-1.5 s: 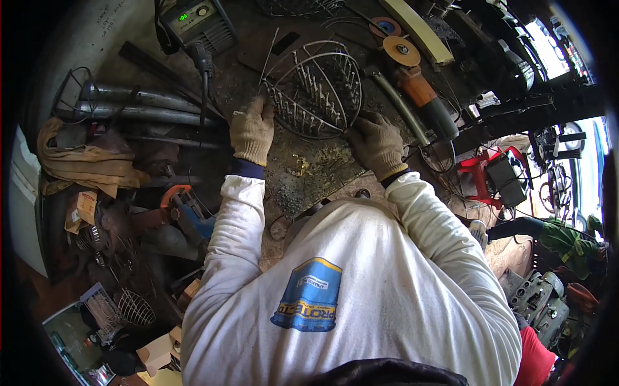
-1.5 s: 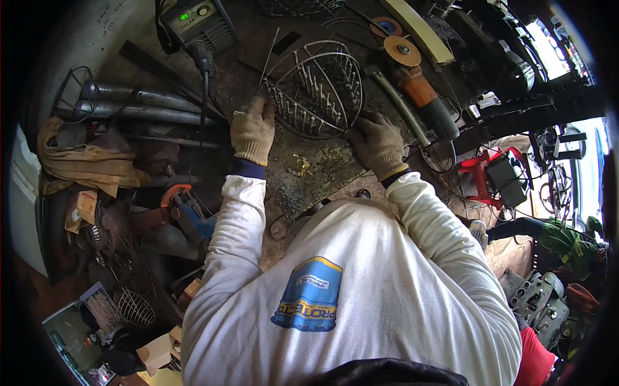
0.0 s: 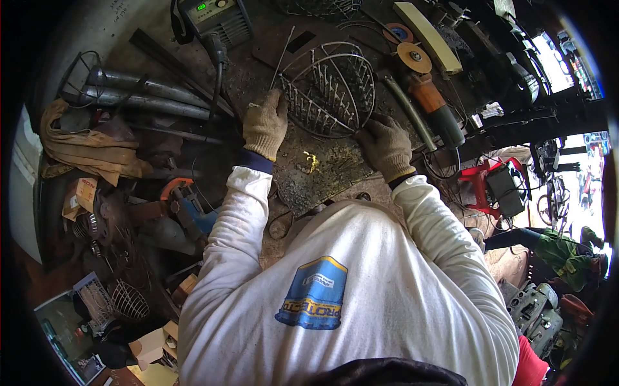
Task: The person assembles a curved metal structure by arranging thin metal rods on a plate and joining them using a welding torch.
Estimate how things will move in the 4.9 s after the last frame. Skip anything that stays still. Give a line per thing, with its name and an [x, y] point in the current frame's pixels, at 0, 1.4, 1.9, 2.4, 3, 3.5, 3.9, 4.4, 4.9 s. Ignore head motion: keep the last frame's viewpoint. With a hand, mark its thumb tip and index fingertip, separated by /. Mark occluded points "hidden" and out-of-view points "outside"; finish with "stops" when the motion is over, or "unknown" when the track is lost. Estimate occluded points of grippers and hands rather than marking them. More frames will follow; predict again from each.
curved thin metal rod: [315, 62] [326, 65] [324, 76] [320, 78] [241, 59] [246, 74] [253, 69] stops
left hand: [284, 99]/[279, 96] [285, 105]/[279, 102] [286, 105]/[282, 101] [291, 105]/[286, 102] [243, 90]/[240, 94] [246, 95]/[240, 96] [261, 77]/[249, 77] [295, 58]/[295, 57] [294, 58]/[293, 55]

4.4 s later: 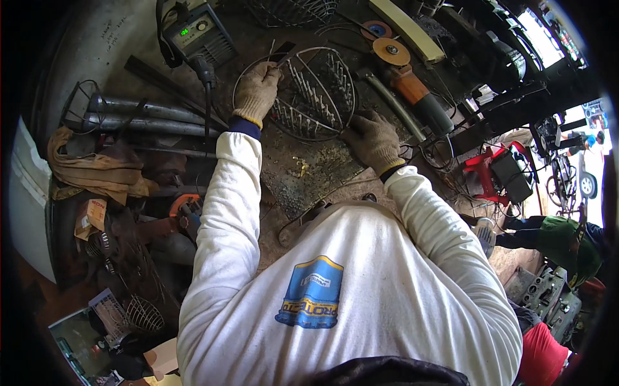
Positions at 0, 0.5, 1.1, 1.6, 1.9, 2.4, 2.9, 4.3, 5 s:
left hand: [277, 69]/[278, 68] [277, 69]/[276, 66] [275, 64]/[276, 61] [277, 76]/[274, 71] [274, 79]/[271, 76] [276, 83]/[275, 78] [280, 83]/[278, 81] [255, 90]/[251, 82] [273, 114]/[259, 97]
right hand: [345, 133]/[348, 118] [346, 134]/[349, 118] [345, 134]/[348, 119] [347, 139]/[349, 124] [346, 138]/[350, 126] [345, 139]/[353, 127] [347, 136]/[355, 129] stops

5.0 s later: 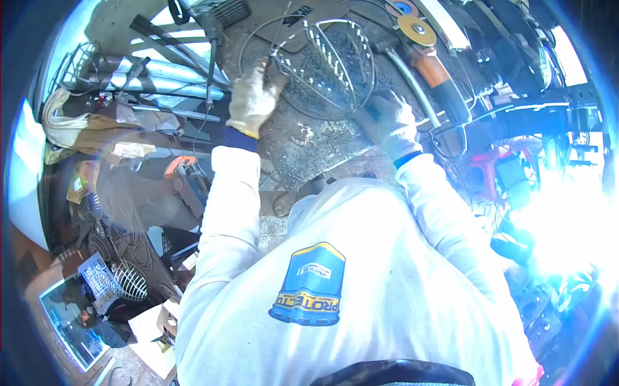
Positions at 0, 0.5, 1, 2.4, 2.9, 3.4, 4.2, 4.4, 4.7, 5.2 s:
left hand: [281, 76]/[268, 57] [295, 76]/[263, 47] [294, 80]/[261, 50] [297, 26]/[289, 29] [308, 25]/[302, 22] [312, 27]/[309, 32] [299, 114]/[292, 104] [310, 123]/[300, 108] [305, 127]/[296, 113] [311, 121]/[300, 112]
right hand: [355, 111]/[369, 106] [372, 105]/[372, 99] [358, 112]/[364, 101] [358, 121]/[368, 99] [358, 123]/[370, 97] [358, 122]/[377, 79] [384, 104]/[383, 90] [368, 110]/[371, 93] [364, 115]/[371, 99] [361, 119]/[369, 95]

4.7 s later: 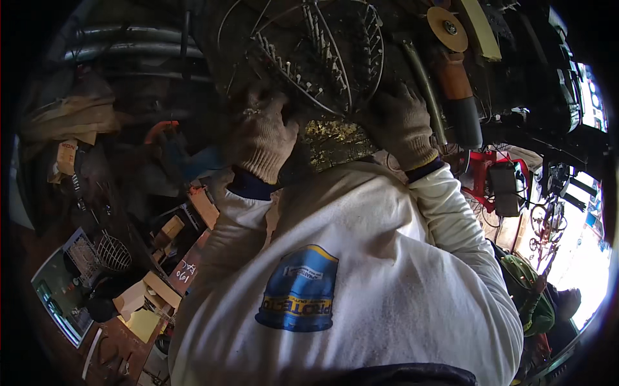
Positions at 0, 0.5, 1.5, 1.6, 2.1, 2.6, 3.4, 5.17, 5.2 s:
curved thin metal rod: [222, 23] [222, 23] [227, 1] outside [295, 12] [306, 10] [299, 4] [326, 9] [326, 9]
left hand: [290, 118]/[281, 101] [297, 113]/[285, 101] [223, 19]/[221, 16] [216, 20]/[214, 19] [256, 44]/[256, 29] [265, 39]/[267, 25] [264, 22]/[267, 7] [289, 28]/[286, 20] [288, 29]/[285, 21]

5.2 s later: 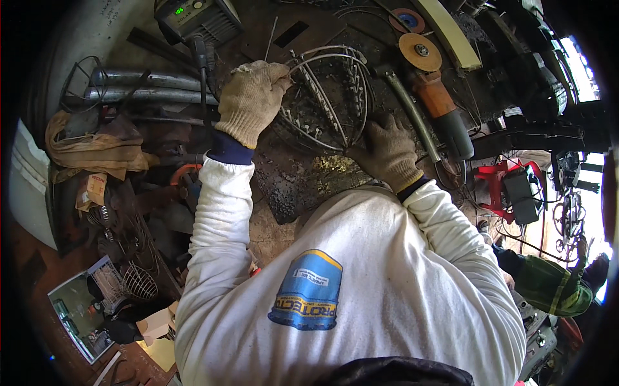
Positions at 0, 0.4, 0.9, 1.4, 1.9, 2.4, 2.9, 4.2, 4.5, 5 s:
curved thin metal rod: [311, 59] [307, 51] [316, 73] [311, 69] [311, 69] [312, 70] [313, 69] [233, 38] [201, 81] [223, 90]
left hand: [285, 80]/[282, 73] [279, 75]/[277, 66] [286, 91]/[285, 85] [282, 90]/[279, 80] [282, 87]/[280, 79] [283, 89]/[282, 84] [285, 90]/[281, 84] [229, 64]/[220, 61] [204, 93]/[201, 96] [225, 103]/[225, 109]

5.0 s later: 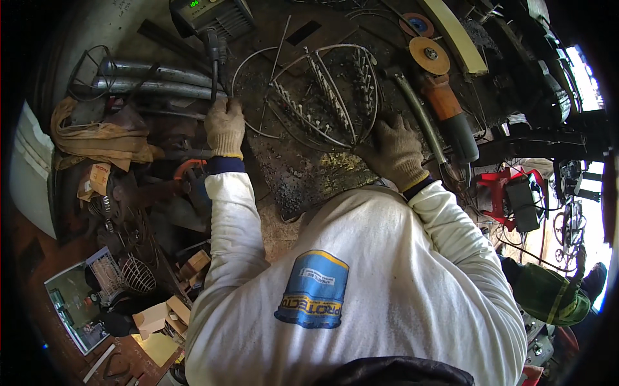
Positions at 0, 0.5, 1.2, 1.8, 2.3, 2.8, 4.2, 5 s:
curved thin metal rod: [233, 85] [251, 73] stops
left hand: [235, 98]/[234, 103] [250, 95]/[239, 90] [324, 137]/[356, 108] [324, 140]/[361, 88] [327, 143]/[346, 85] [325, 143]/[347, 87] [278, 77]/[275, 73] [264, 88]/[269, 77]
right hand: [360, 148]/[371, 119] [359, 151]/[373, 121] [362, 148]/[371, 120] [364, 147]/[370, 135] [360, 146]/[370, 138] [362, 143]/[369, 140] stops

